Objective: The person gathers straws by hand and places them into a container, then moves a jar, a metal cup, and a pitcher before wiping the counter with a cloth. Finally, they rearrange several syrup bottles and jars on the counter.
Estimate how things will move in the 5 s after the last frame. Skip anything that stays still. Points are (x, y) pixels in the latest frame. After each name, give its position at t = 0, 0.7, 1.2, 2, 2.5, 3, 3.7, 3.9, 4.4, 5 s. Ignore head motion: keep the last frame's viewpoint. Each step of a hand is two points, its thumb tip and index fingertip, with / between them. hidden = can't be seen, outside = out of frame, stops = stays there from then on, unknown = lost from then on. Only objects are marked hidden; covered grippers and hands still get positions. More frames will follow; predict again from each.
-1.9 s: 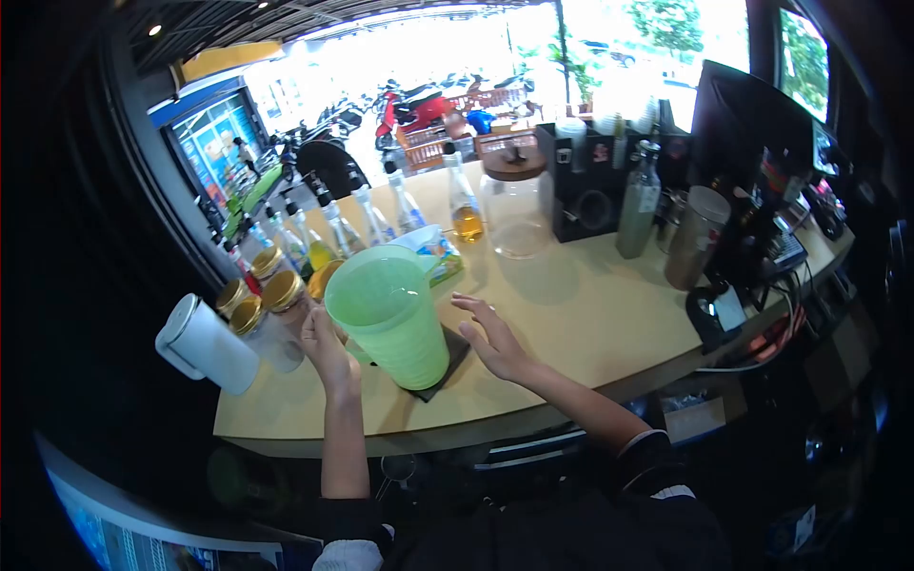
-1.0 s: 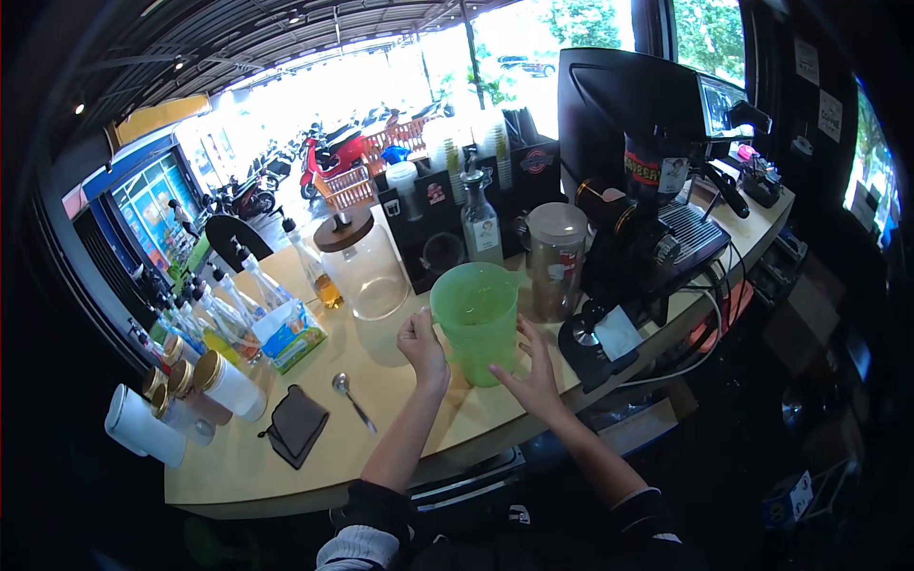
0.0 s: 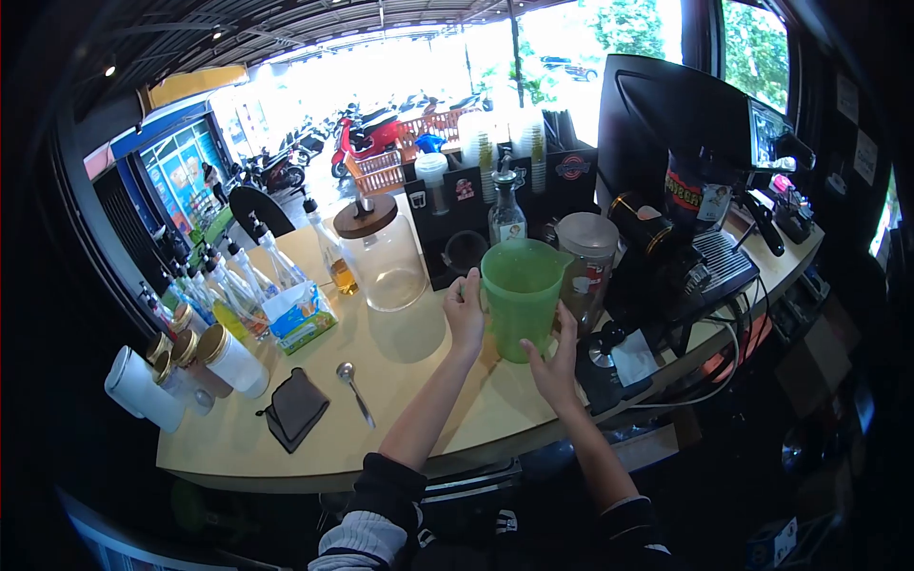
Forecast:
gold-lidded jar of white powder: (233, 361) (233, 361) (233, 361) (243, 358) (326, 319) (438, 286) (433, 289) (448, 284) (466, 266) (466, 252)
gold-lidded jar of brown powder: (201, 365) (201, 365) (201, 365) (202, 363) (210, 347) (275, 332) (379, 328) (396, 329) (434, 304) (444, 302)
left hand: (469, 266)/(474, 291) (308, 384)/(297, 377) (196, 417)/(187, 411) (199, 362)/(171, 331) (212, 351)/(184, 320) (276, 336)/(238, 283) (388, 328)/(339, 275) (407, 328)/(358, 277) (446, 300)/(399, 255) (455, 297)/(404, 250)
right hand: (526, 341)/(560, 300) (363, 386)/(360, 349) (239, 399)/(251, 347) (236, 391)/(249, 346) (312, 355)/(332, 305) (418, 313)/(455, 278) (427, 283)/(404, 259) (440, 269)/(424, 258) (448, 232)/(456, 238) (469, 238)/(468, 244)

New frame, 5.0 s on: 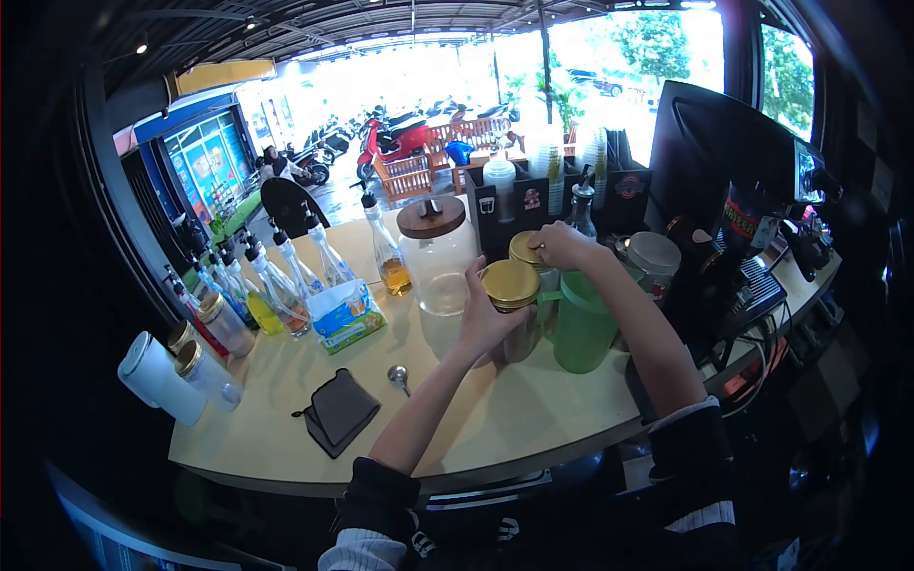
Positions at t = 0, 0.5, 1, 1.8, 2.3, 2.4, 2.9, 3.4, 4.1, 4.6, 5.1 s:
gold-lidded jar of pale lavender powder: (208, 375) (208, 375) (208, 375) (225, 365) (258, 369) (257, 368) (260, 367) (435, 372) (565, 365) (564, 365) (543, 376)
gold-lidded jar of pink powder: (226, 325) (226, 325) (226, 325) (226, 325) (222, 315) (225, 315) (208, 334) (292, 348) (499, 355) (501, 353) (506, 357)
left hand: (533, 305)/(481, 255) (495, 319)/(443, 267) (283, 369)/(265, 341) (191, 379)/(183, 368) (233, 320)/(200, 317) (236, 323)/(205, 320) (214, 346)/(189, 322) (296, 377)/(276, 328) (513, 384)/(480, 328) (513, 386)/(463, 324) (298, 390)/(273, 357)
right hand: (543, 248)/(540, 253) (538, 240)/(534, 238) (294, 331)/(291, 314) (221, 391)/(231, 353) (251, 393)/(262, 357) (250, 393)/(262, 358) (248, 393)/(268, 354) (411, 403)/(453, 360) (538, 396)/(583, 357) (548, 401)/(603, 374) (328, 421)/(318, 406)

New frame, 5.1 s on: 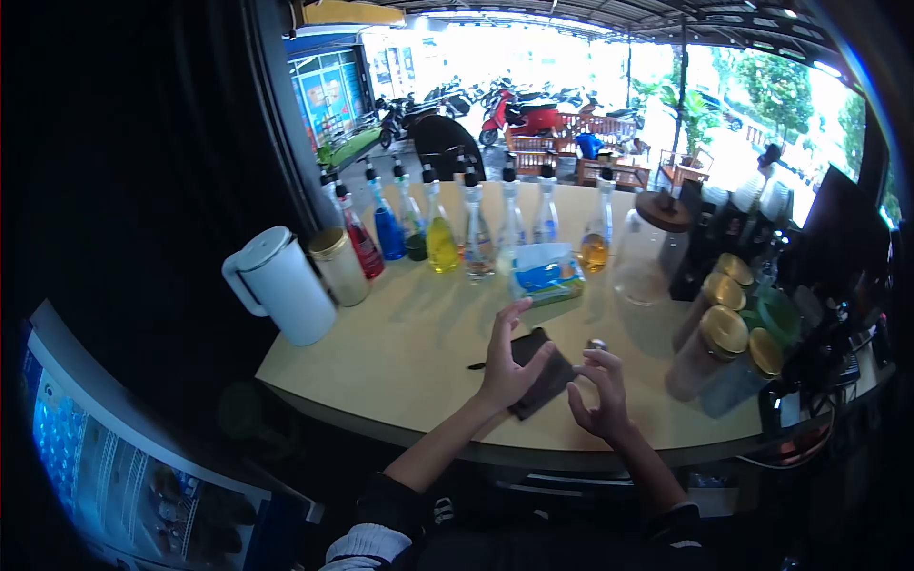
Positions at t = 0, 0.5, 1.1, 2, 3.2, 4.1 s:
gold-lidded jar of cream powder: (338, 267) (338, 267) (339, 260) (437, 319) (618, 296) (673, 310)
blue and green tissue pack: (547, 274) (547, 274) (547, 274) (545, 277) (716, 239) (729, 254)
left hand: (548, 342)/(525, 299) (355, 340)/(347, 321) (345, 339)/(340, 324) (460, 345)/(428, 298) (635, 322)/(615, 272) (684, 332)/(662, 279)
right hand: (573, 381)/(579, 364) (348, 303)/(368, 268) (329, 286)/(356, 258) (509, 312)/(524, 274) (751, 231)/(752, 231) (735, 285)/(740, 260)

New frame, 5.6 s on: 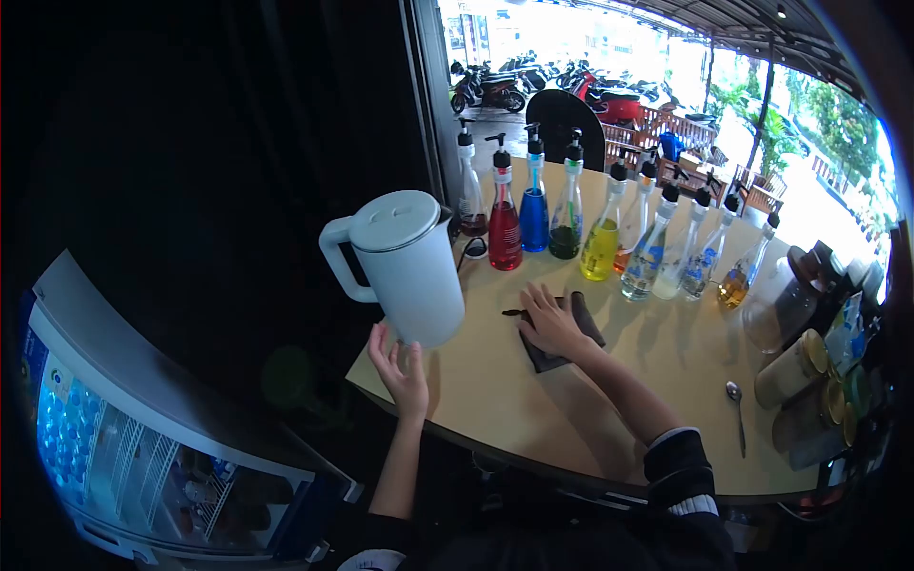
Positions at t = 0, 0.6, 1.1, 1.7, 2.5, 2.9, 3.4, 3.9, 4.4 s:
red syrup pump bottle: (503, 226) (503, 226) (503, 225) (493, 256) (498, 262) (497, 259) (491, 261) (599, 280) (709, 314)
clear pump bottle with a little brown syrup: (470, 193) (470, 193) (470, 193) (470, 193) (470, 187) (480, 194) (568, 232) (750, 303) (774, 323)
left hand: (419, 340)/(384, 321) (365, 299)/(361, 282) (489, 333)/(482, 321) (524, 280)/(485, 250) (519, 280)/(489, 260) (519, 279)/(489, 260) (521, 279)/(496, 260) (624, 313)/(610, 273) (719, 345)/(712, 308)
right hand: (519, 321)/(525, 287) (447, 276)/(439, 264) (490, 200)/(506, 193) (487, 249)/(494, 238) (454, 173)/(467, 165) (470, 185)/(481, 172) (557, 221)/(565, 201) (744, 284)/(755, 281) (771, 303)/(783, 302)

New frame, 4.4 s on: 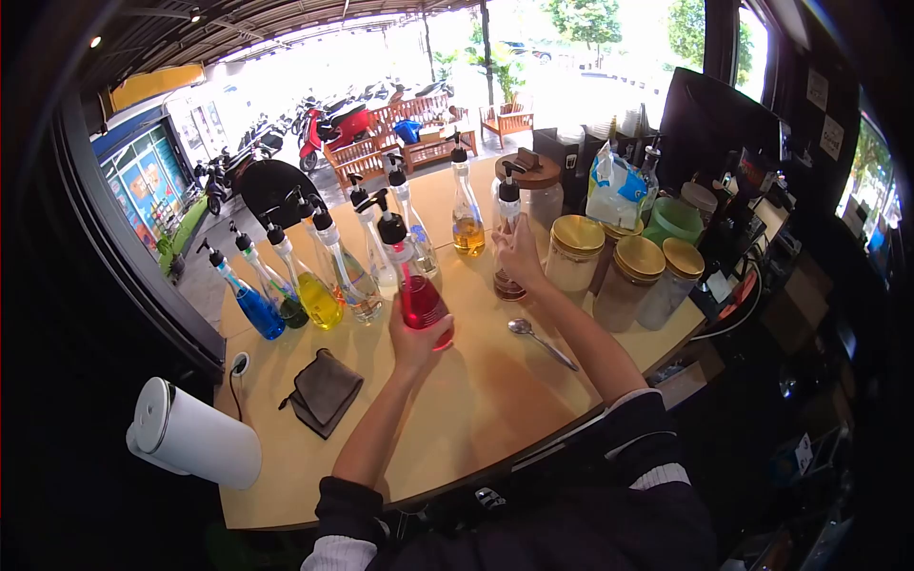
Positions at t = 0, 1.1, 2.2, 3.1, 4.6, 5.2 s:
red syrup pump bottle: (418, 297) (491, 258) (488, 272) stops
blue syrup pump bottle: (254, 305) (254, 305) (254, 305) (239, 336) (279, 437) (483, 343)
dark green syrup pump bottle: (277, 290) (277, 290) (277, 290) (277, 290) (307, 349) (580, 296)
left hand: (450, 314)/(420, 288) (515, 278)/(487, 256) (241, 304)/(224, 304) (223, 315)/(224, 317) (240, 420)/(250, 405) (482, 308)/(483, 302)
right hand: (494, 230)/(507, 220) (508, 262)/(528, 218) (303, 395)/(290, 371) (302, 394)/(292, 370) (275, 327)/(282, 300) (577, 263)/(581, 245)

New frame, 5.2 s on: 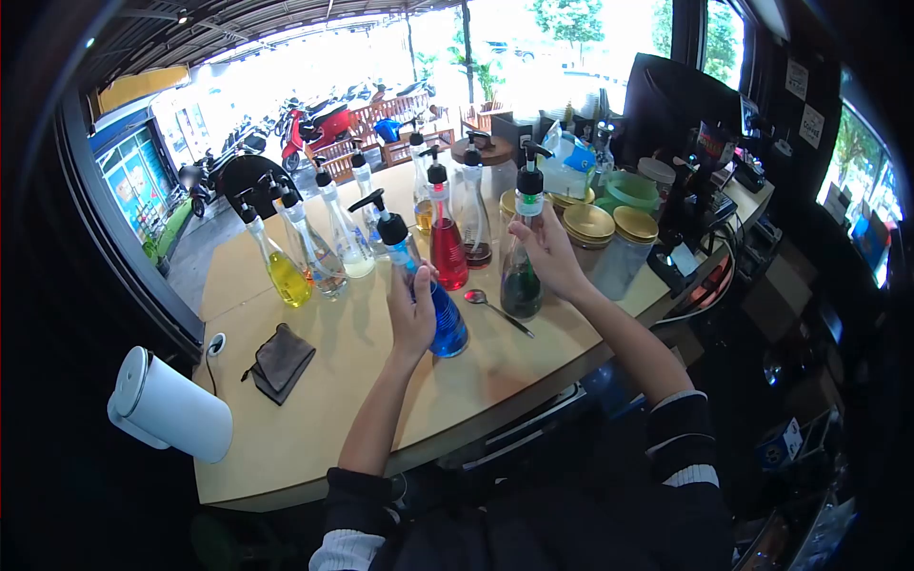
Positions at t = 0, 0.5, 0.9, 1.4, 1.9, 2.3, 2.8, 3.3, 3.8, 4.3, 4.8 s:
dark gray cloth: (281, 363) (281, 363) (281, 363) (281, 363) (281, 363) (276, 367) (243, 336) (298, 380) (244, 332) (270, 315) (252, 351)
blue syrup pump bottle: (430, 303) (468, 285) stops
dark green syrup pump bottle: (523, 257) (544, 261) (539, 258) (533, 263) stops
left hand: (421, 263)/(425, 260) (472, 247)/(465, 257) (479, 242)/(471, 251) (463, 286)/(436, 261) (317, 396)/(300, 382) (245, 420)/(237, 408) (225, 332)/(224, 316) (247, 376)/(231, 358) (250, 379)/(237, 363) (244, 377)/(235, 365) (223, 373)/(218, 365)
right hand: (513, 222)/(519, 206) (536, 229)/(540, 219) (531, 226)/(534, 214) (545, 245)/(568, 214) (335, 376)/(322, 363) (283, 369)/(280, 363) (214, 288)/(215, 289) (267, 386)/(264, 354) (221, 332)/(216, 320) (246, 310)/(252, 287) (233, 359)/(228, 336)

